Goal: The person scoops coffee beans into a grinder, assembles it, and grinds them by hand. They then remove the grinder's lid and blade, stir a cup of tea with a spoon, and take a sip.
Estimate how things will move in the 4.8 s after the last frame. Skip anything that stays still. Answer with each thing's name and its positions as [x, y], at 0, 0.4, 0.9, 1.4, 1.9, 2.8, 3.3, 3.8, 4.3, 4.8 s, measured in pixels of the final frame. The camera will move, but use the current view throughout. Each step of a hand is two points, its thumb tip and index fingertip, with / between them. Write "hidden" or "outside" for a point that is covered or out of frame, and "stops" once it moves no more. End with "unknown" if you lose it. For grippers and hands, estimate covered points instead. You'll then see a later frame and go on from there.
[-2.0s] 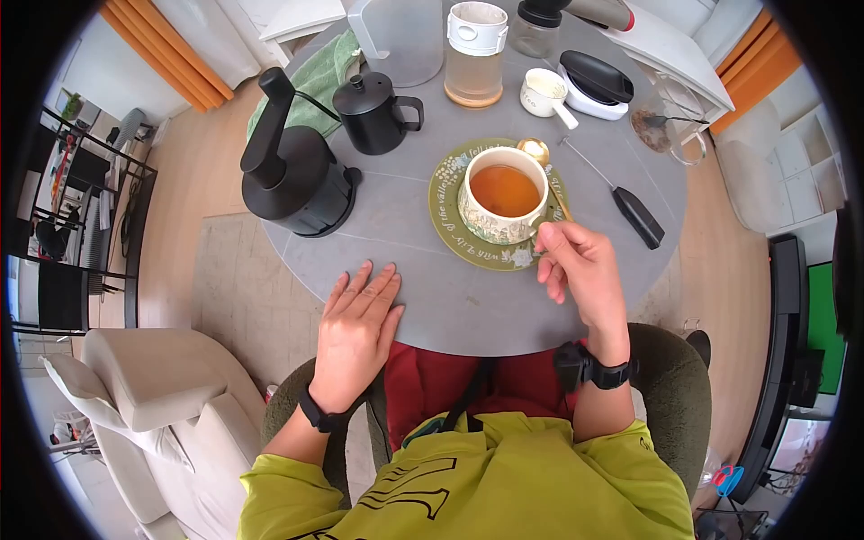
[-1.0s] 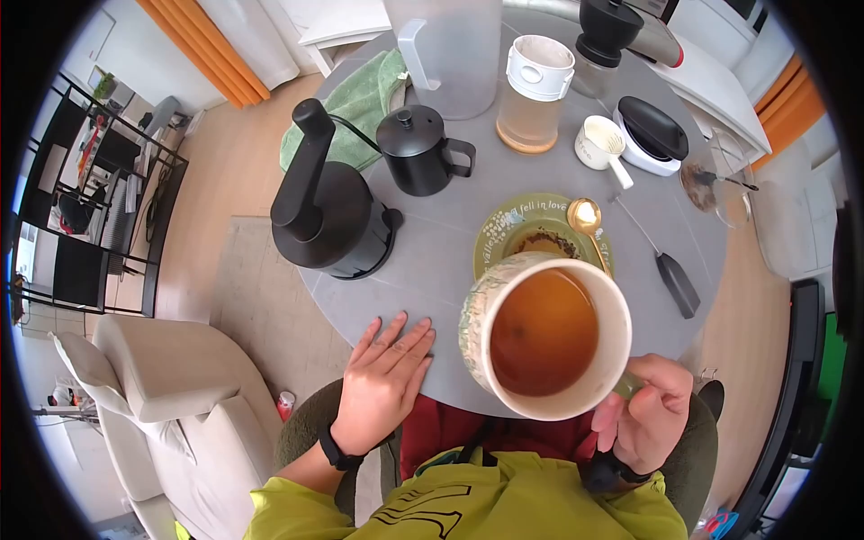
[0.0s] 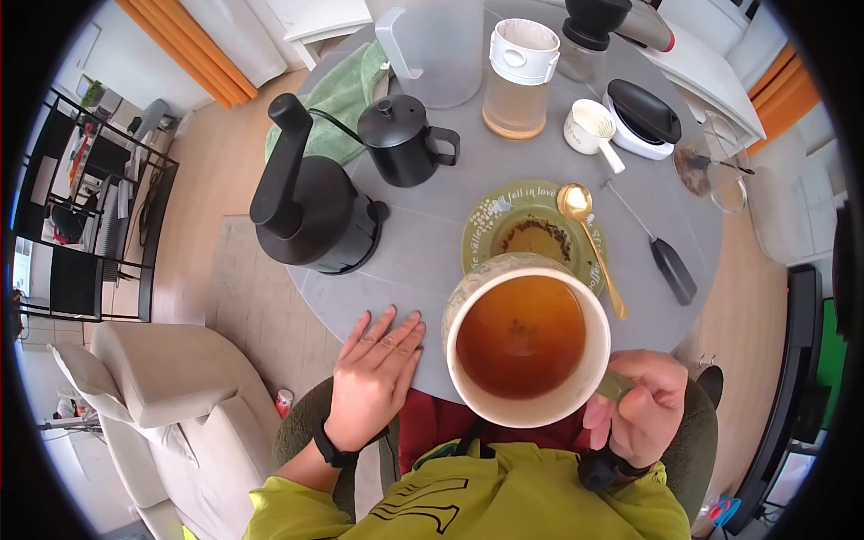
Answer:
floral ceramic teacup: [524, 340] [530, 270] [544, 252] stops
right hand: [621, 394]/[592, 383] [614, 319]/[584, 325] [603, 296]/[575, 311] [593, 297]/[567, 311] [572, 310]/[551, 308] [638, 407]/[632, 397] unknown

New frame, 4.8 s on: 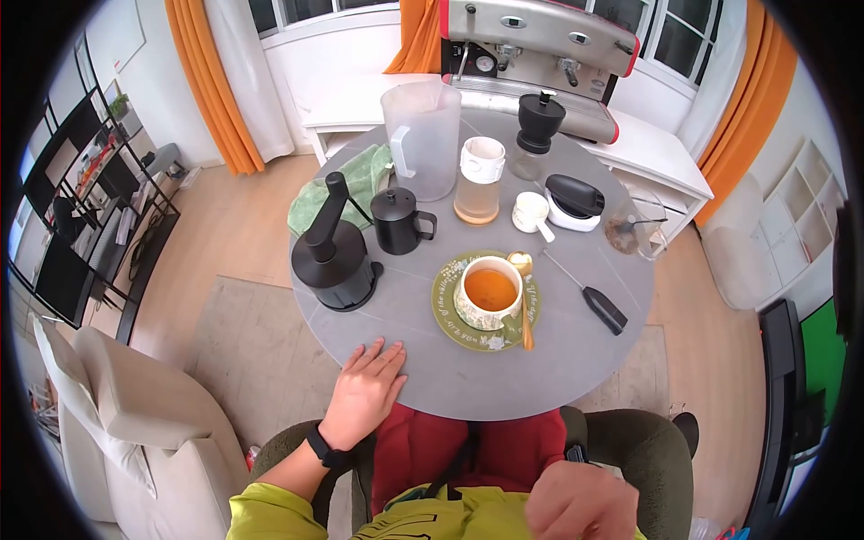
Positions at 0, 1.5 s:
long gold spoon: [525, 300] [542, 285]
right hand: outside [591, 312]/[584, 300]

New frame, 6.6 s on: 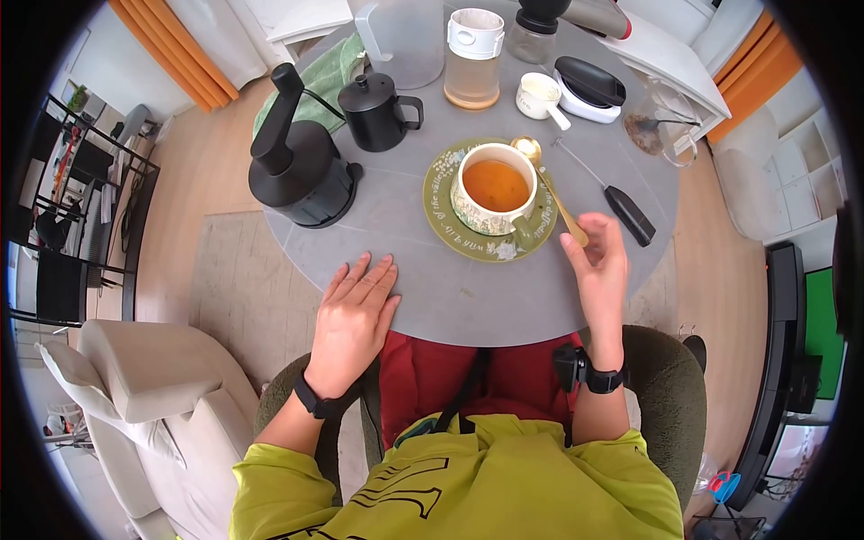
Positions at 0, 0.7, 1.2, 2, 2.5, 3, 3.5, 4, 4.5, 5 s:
floral ceramic teacup: [494, 190] [494, 190] [493, 192] [490, 216] [492, 199] [495, 192] [496, 194] [493, 193] [497, 199] [481, 260]
right hand: [568, 233]/[583, 220] [518, 233]/[509, 253] [546, 216]/[531, 249] [591, 251]/[556, 302] [549, 225]/[532, 262] [543, 221]/[524, 250] [531, 233]/[511, 252] [518, 220]/[517, 253] [559, 234]/[547, 261] [584, 292]/[558, 298]

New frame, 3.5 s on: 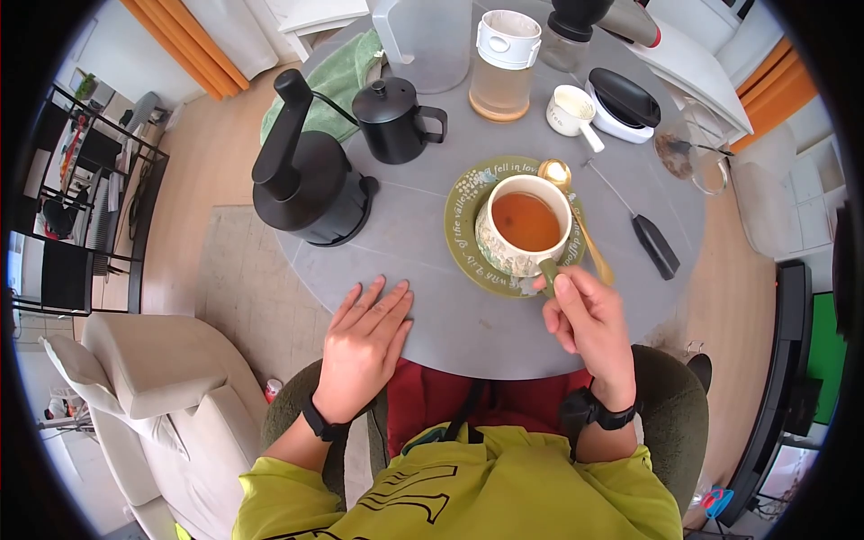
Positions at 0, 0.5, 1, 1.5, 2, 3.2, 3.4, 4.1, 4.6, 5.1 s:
floral ceramic teacup: [524, 225] [521, 224] [528, 239] [510, 322] [512, 330] [522, 219] stops
right hand: [559, 275]/[536, 292] [547, 261]/[542, 292] [591, 287]/[575, 310] [614, 372]/[584, 362] [611, 388]/[591, 349] [581, 250]/[559, 272] [577, 253]/[555, 274] [563, 266]/[564, 264] [609, 281]/[618, 290] [598, 258]/[596, 242]

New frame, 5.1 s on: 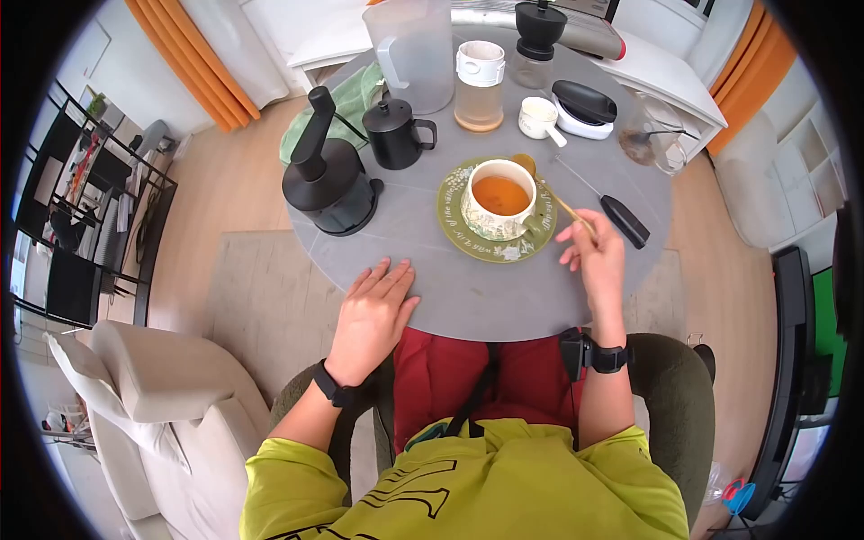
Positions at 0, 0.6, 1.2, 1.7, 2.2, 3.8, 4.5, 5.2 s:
long gold spoon: [555, 197] [533, 203] [534, 201] [538, 190] [534, 181] [512, 191] [531, 202] [534, 201]
right hand: [568, 226]/[567, 216] [568, 198]/[562, 190] [563, 191]/[557, 184] [560, 194]/[554, 184] [557, 193]/[546, 183] [536, 204]/[528, 193] [568, 197]/[557, 192] [568, 195]/[558, 189]

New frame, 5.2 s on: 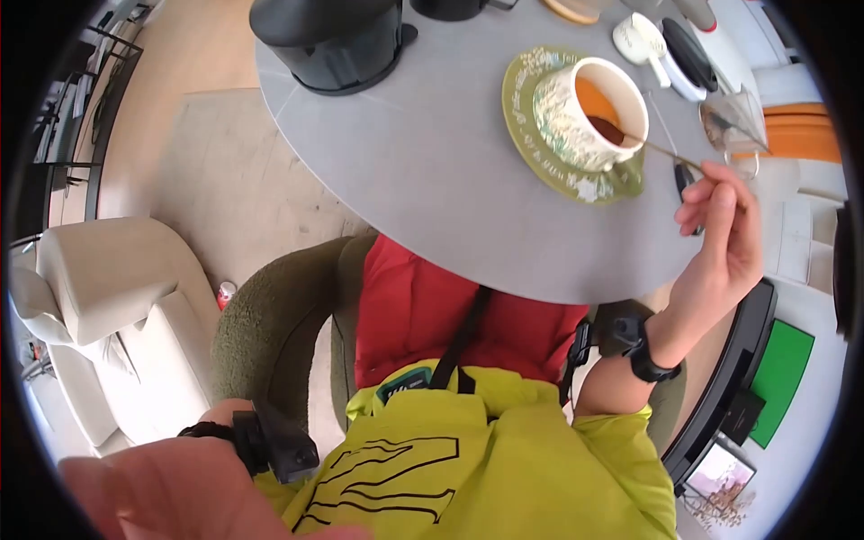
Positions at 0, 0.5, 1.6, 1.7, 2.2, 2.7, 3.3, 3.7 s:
long gold spoon: [653, 147] hidden [675, 128] [684, 151] [683, 138] [675, 131] [701, 148] [688, 156]

